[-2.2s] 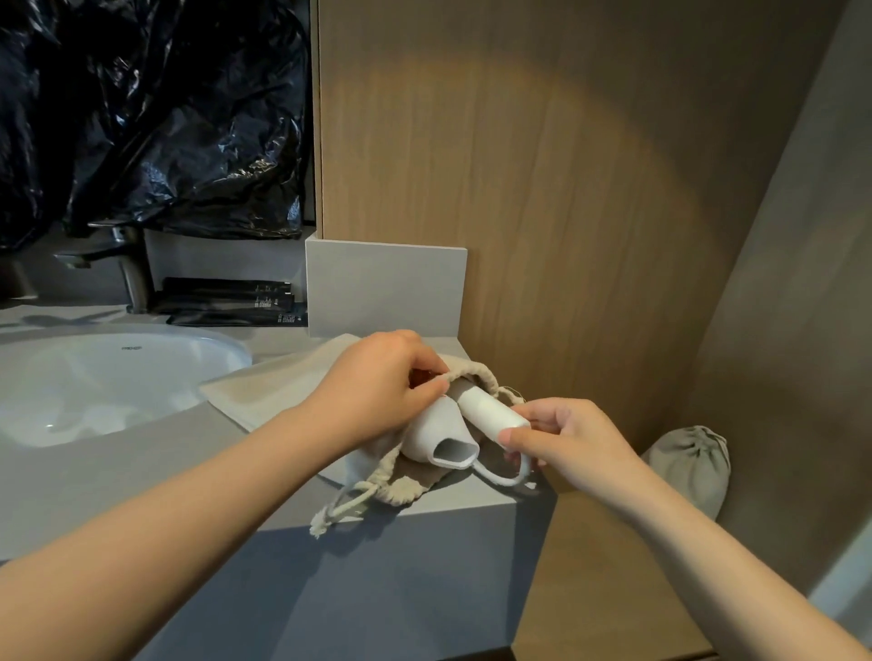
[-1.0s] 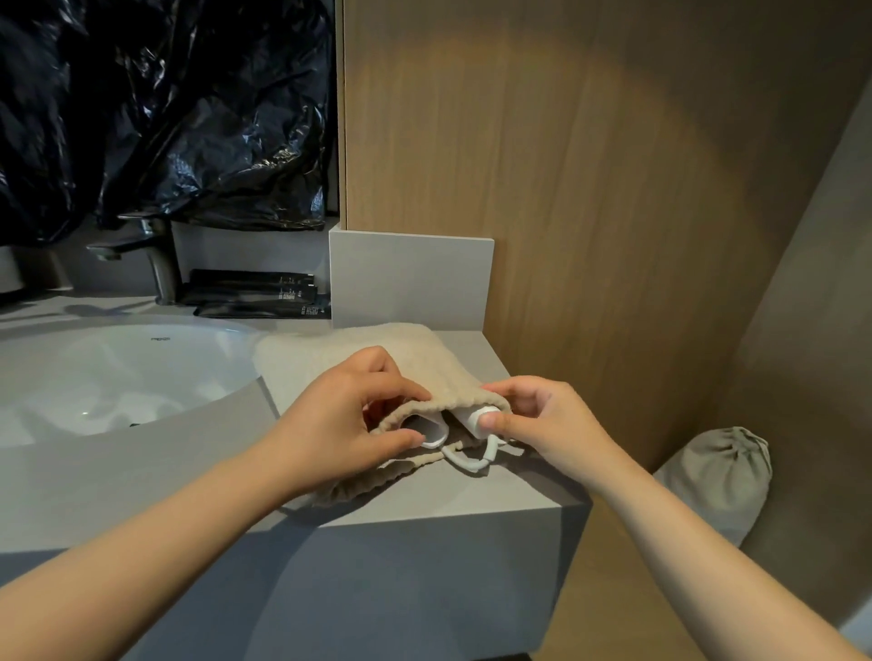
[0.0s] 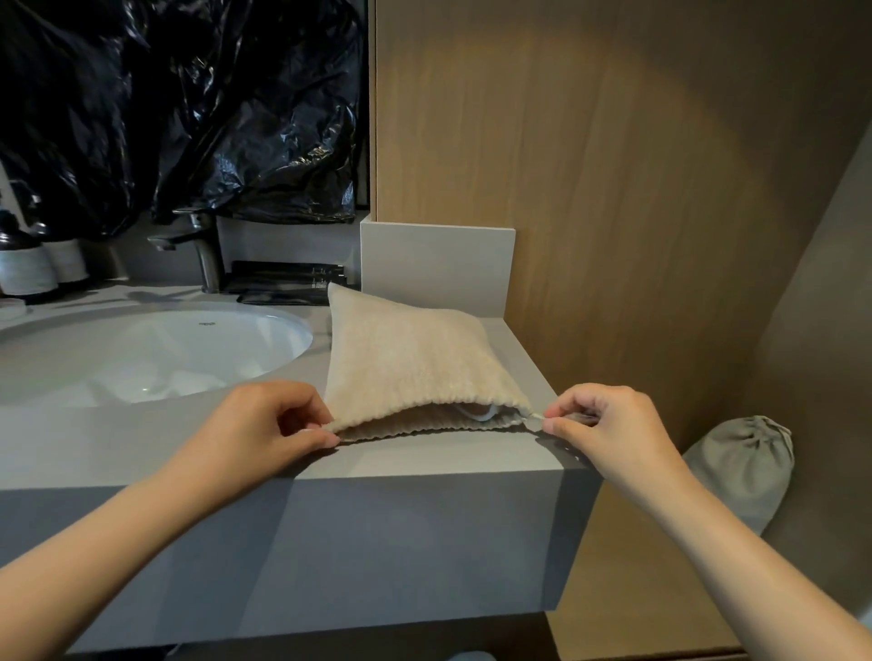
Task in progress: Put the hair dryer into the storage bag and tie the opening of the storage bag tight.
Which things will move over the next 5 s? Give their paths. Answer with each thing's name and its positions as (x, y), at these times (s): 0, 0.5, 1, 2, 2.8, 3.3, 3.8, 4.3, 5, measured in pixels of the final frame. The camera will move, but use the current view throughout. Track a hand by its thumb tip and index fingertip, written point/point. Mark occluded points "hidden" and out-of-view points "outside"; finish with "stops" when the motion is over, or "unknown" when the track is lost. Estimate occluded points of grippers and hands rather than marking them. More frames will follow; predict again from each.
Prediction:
beige drawstring storage bag: (413, 365) (412, 369) (412, 368) (411, 365) (443, 269) (460, 358) (438, 364) (443, 392) (439, 402)
left hand: (334, 442)/(324, 437) (324, 442)/(317, 460) (303, 427)/(301, 454) (351, 419)/(337, 440) (358, 169)/(374, 187) (373, 341)/(374, 356) (360, 396)/(370, 418) (337, 464)/(336, 497) (446, 524)/(411, 533)
right hand: (540, 415)/(544, 422) (534, 437)/(536, 419) (543, 421)/(547, 432) (524, 412)/(526, 428) (588, 181)/(563, 194) (608, 357)/(586, 376) (570, 402)/(560, 423) (630, 447)/(638, 477) (563, 462)/(576, 503)

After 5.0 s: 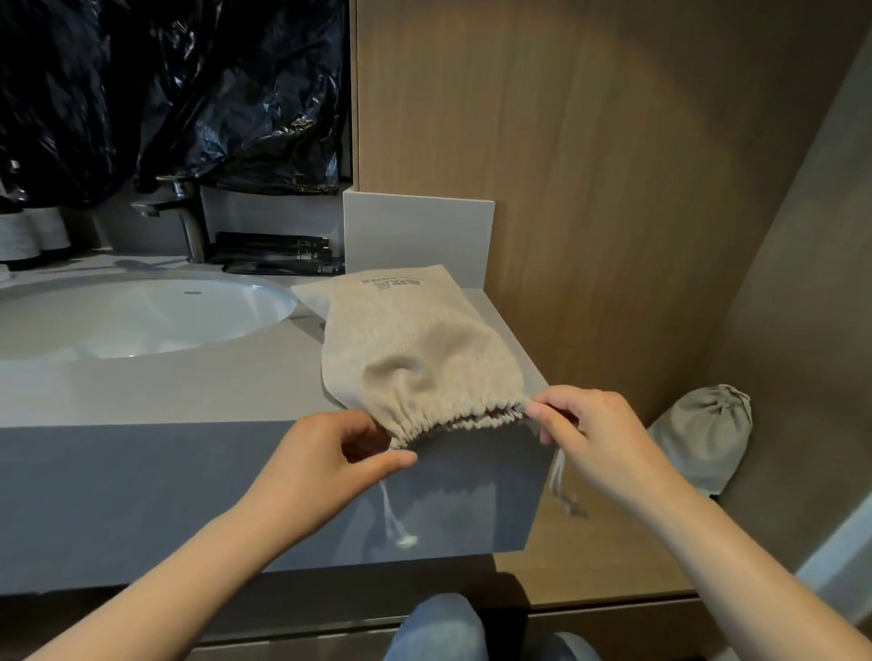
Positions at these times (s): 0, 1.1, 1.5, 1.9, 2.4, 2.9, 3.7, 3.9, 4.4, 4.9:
beige drawstring storage bag: (411, 349) (414, 339) (410, 336) (413, 337) (424, 342) (429, 335) (416, 343) (413, 343) (411, 340) (405, 346)
left hand: (416, 455)/(385, 464) (440, 425)/(431, 442) (403, 419)/(390, 432) (426, 452)/(427, 462) (529, 434)/(512, 421) (499, 428)/(491, 418) (447, 459)/(446, 451) (443, 462)/(445, 453) (430, 433)/(426, 425) (415, 464)/(416, 460)
right hand: (524, 402)/(534, 439) (510, 402)/(520, 429) (531, 408)/(528, 422) (556, 463)/(552, 488) (547, 531)/(528, 545) (516, 495)/(506, 462) (595, 462)/(584, 467) (508, 482)/(498, 458) (527, 471)/(510, 486) (499, 411)/(481, 421)

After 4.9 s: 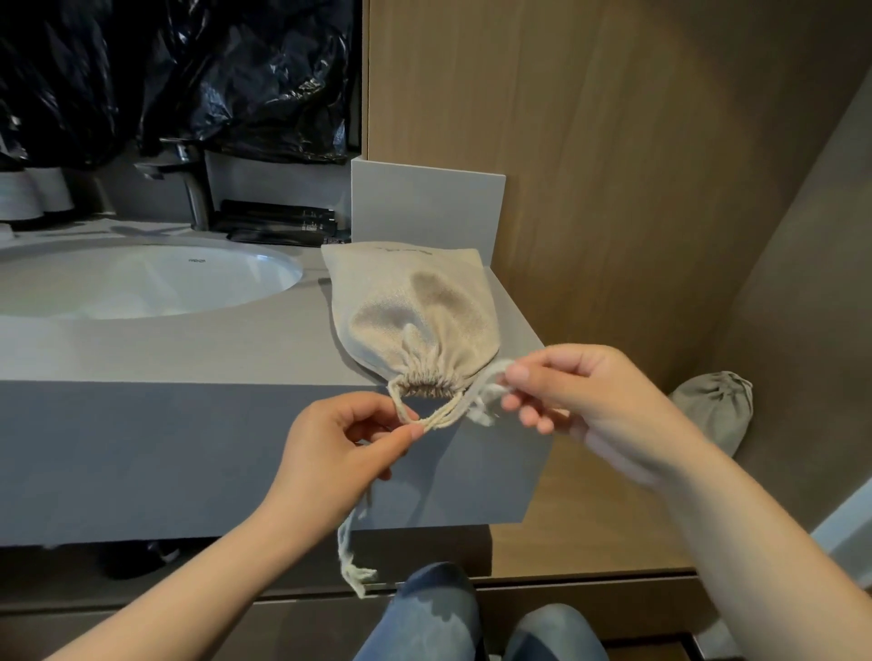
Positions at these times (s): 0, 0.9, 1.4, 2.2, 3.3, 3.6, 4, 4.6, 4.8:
beige drawstring storage bag: (416, 311) (411, 305) (415, 304) (418, 315) (722, 298) (814, 348) (739, 407) (656, 426) (651, 429)
left hand: (422, 429)/(422, 425) (421, 380)/(418, 381) (422, 377)/(416, 377) (415, 400)/(417, 396) (619, 272)/(618, 276) (705, 280)/(696, 282) (692, 347)/(679, 341) (613, 415)/(601, 410) (607, 419)/(597, 414)
right hand: (509, 377)/(491, 387) (436, 421)/(435, 418) (454, 416)/(448, 411) (503, 402)/(499, 439) (791, 158)/(790, 160) (838, 253)/(839, 255) (761, 329)/(760, 325) (668, 387)/(669, 385) (669, 386)/(668, 384)

